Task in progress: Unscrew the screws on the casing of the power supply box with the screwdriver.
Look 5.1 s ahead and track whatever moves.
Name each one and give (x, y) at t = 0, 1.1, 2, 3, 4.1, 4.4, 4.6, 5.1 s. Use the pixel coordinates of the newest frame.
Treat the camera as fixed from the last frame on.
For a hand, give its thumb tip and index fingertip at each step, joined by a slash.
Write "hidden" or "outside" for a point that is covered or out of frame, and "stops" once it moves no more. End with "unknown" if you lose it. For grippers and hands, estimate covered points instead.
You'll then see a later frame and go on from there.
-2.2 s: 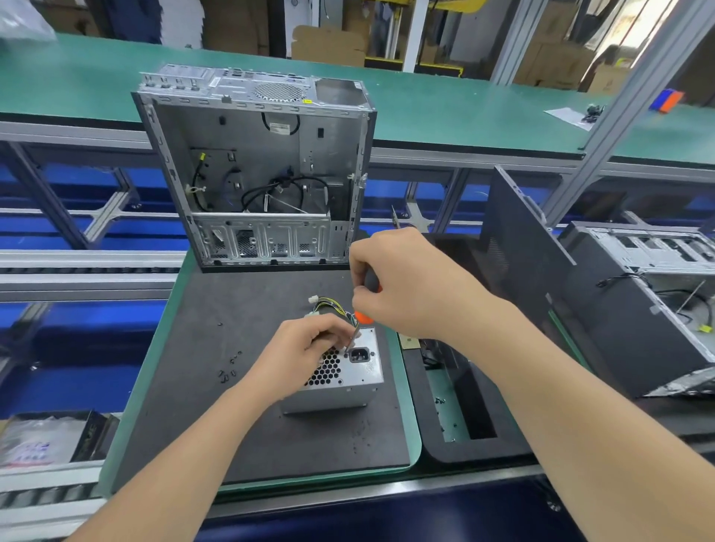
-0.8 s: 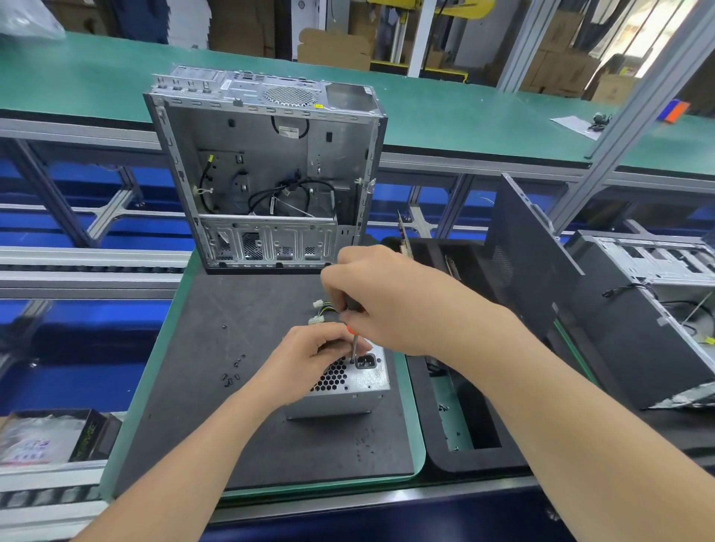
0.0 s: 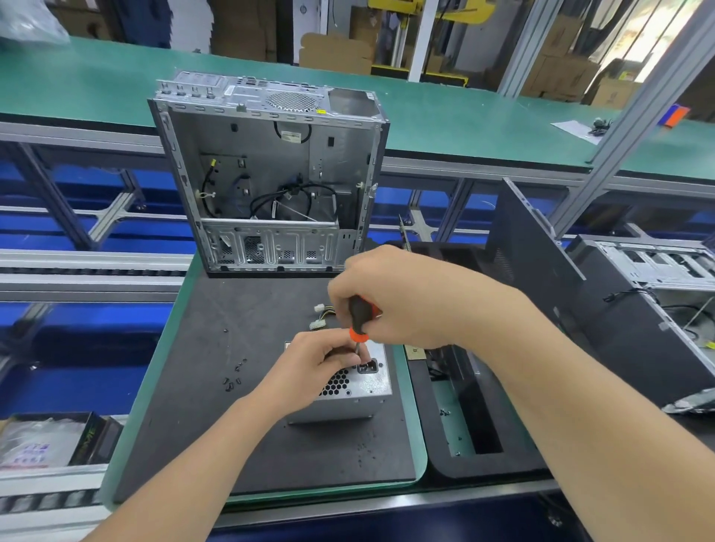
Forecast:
left hand: (349, 355)/(359, 360) (343, 350)/(364, 358) (343, 349)/(365, 358) (344, 347)/(361, 358) (344, 350)/(365, 354) (347, 350)/(375, 343) stops
right hand: (371, 320)/(356, 328) (368, 314)/(360, 323) (355, 324)/(348, 323) (323, 312)/(353, 300) (300, 281)/(374, 292) (360, 318)/(357, 320) (371, 324)/(357, 330) (340, 296)/(372, 287)

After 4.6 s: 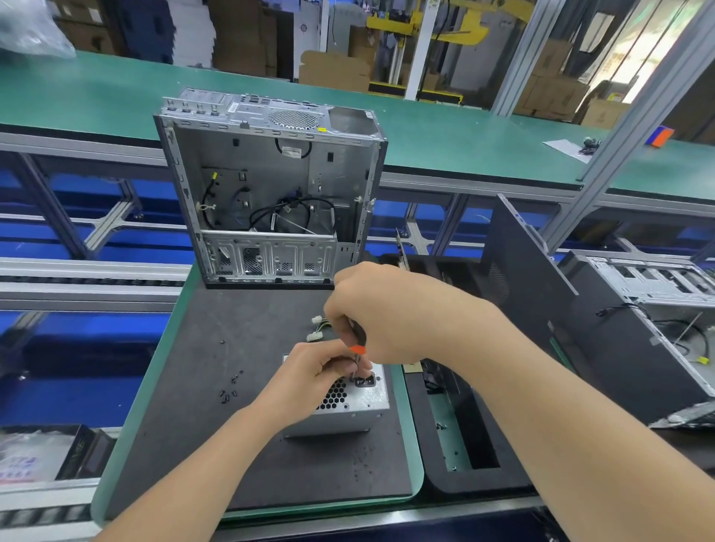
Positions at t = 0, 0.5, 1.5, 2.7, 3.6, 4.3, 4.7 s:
orange and black screwdriver: (359, 343) (360, 341) (360, 340) (359, 341) (362, 337) (333, 321) (329, 319)
left hand: (343, 361)/(367, 361) (345, 362)/(369, 360) (345, 360)/(366, 359) (346, 362)/(368, 360) (356, 375)/(353, 375) (237, 381)/(240, 385) (232, 412)/(233, 409)
right hand: (370, 337)/(355, 343) (339, 310)/(371, 301) (346, 319)/(366, 309) (368, 338)/(357, 341) (368, 323)/(359, 333) (344, 316)/(330, 314) (336, 316)/(325, 310)

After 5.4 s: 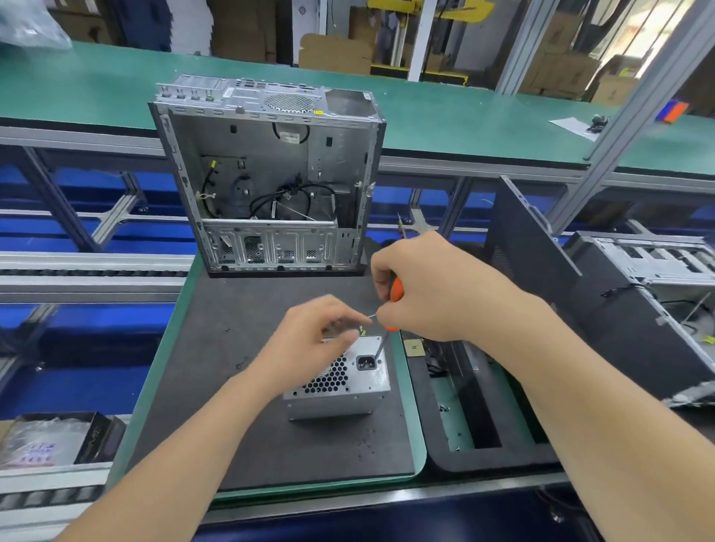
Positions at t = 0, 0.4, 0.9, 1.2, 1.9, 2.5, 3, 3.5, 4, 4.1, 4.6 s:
left hand: (352, 332)/(372, 326) (371, 341)/(395, 344) (369, 339)/(392, 341) (369, 340)/(391, 343) (387, 341)/(400, 343) (387, 342)/(396, 341) (374, 345)/(389, 351) (378, 348)/(387, 353) (367, 350)/(392, 352) (369, 350)/(392, 351) (373, 350)/(386, 356)
right hand: (378, 306)/(384, 299) (402, 309)/(401, 302) (397, 305)/(396, 300) (396, 307)/(394, 302) (378, 320)/(376, 304) (393, 313)/(397, 302) (349, 287)/(402, 283) (392, 315)/(390, 315) (348, 279)/(412, 288) (364, 285)/(402, 286) (414, 305)/(399, 322)

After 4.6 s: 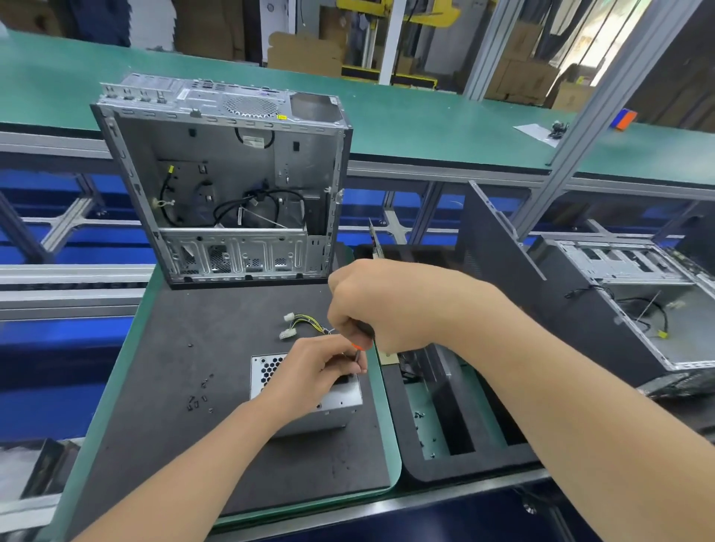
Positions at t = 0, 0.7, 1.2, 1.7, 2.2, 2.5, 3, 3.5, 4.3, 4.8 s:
left hand: (344, 364)/(357, 370) (352, 363)/(361, 363) (348, 357)/(361, 363) (349, 355)/(367, 354) (347, 358)/(362, 366) (353, 357)/(369, 358) (347, 358)/(360, 365) (351, 360)/(367, 360) (349, 360)/(360, 362) (346, 363)/(361, 368)
right hand: (382, 321)/(367, 339) (359, 327)/(360, 319) (324, 293)/(381, 288) (360, 328)/(355, 320) (317, 304)/(375, 294) (344, 315)/(363, 309) (332, 337)/(348, 318) (356, 324)/(364, 316) (333, 305)/(374, 296) (357, 332)/(351, 333)

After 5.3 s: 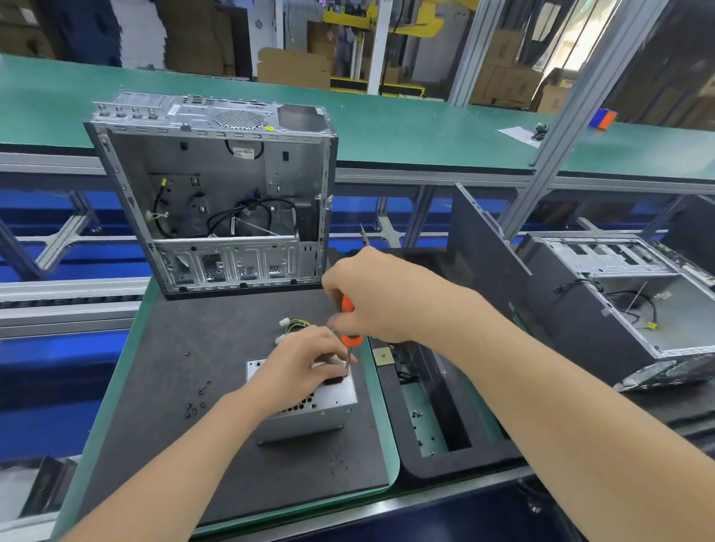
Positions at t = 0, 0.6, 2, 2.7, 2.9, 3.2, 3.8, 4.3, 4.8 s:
orange and black screwdriver: (351, 335) (355, 331) (359, 335) (363, 323) (342, 299) (288, 294) (260, 312) (280, 304) (330, 321)
left hand: (344, 367)/(349, 363) (338, 359)/(350, 366) (346, 373)/(345, 377) (348, 368)/(344, 367) (295, 332)/(294, 334) (189, 385)/(191, 383) (221, 411)/(211, 367) (204, 354)/(206, 334) (254, 357)/(258, 387)
right hand: (333, 317)/(348, 308) (307, 279)/(372, 286) (368, 315)/(349, 324) (378, 303)/(357, 308) (352, 292)/(338, 289) (286, 286)/(294, 280) (269, 301)/(269, 300) (291, 293)/(295, 293) (334, 319)/(340, 338)

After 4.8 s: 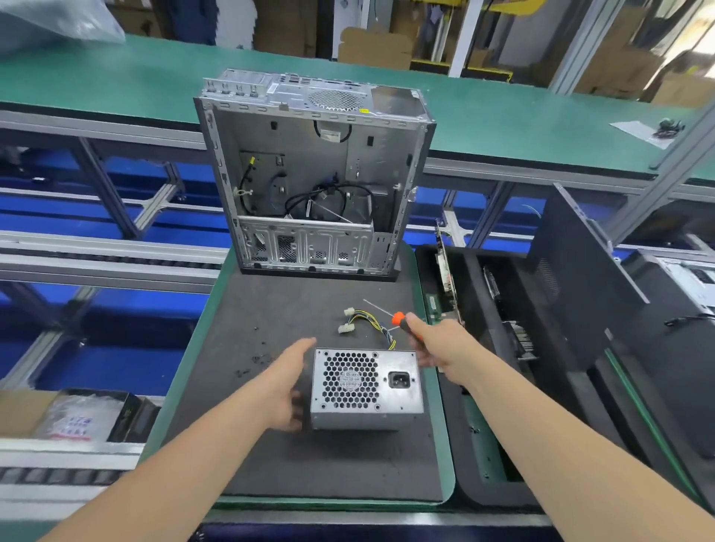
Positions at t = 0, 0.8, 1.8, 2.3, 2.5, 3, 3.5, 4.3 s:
orange and black screwdriver: (400, 320) (396, 308) (398, 351) (398, 350) (397, 350) (397, 350) (381, 336) (378, 336)
grey metal power supply box: (366, 388) (350, 364) (348, 378) stops
left hand: (321, 345)/(320, 374) (320, 338)/(330, 346) (312, 352)/(307, 333) (308, 351)/(302, 333) (305, 350)/(305, 337) (308, 350)/(311, 345) (300, 336)/(320, 351) (312, 349)/(323, 360)
right hand: (405, 319)/(409, 340) (377, 341)/(384, 338) (395, 359)/(400, 385) (380, 370)/(364, 350) (381, 374)/(366, 352) (383, 378)/(371, 353) (368, 349)/(370, 371) (353, 372)/(382, 349)

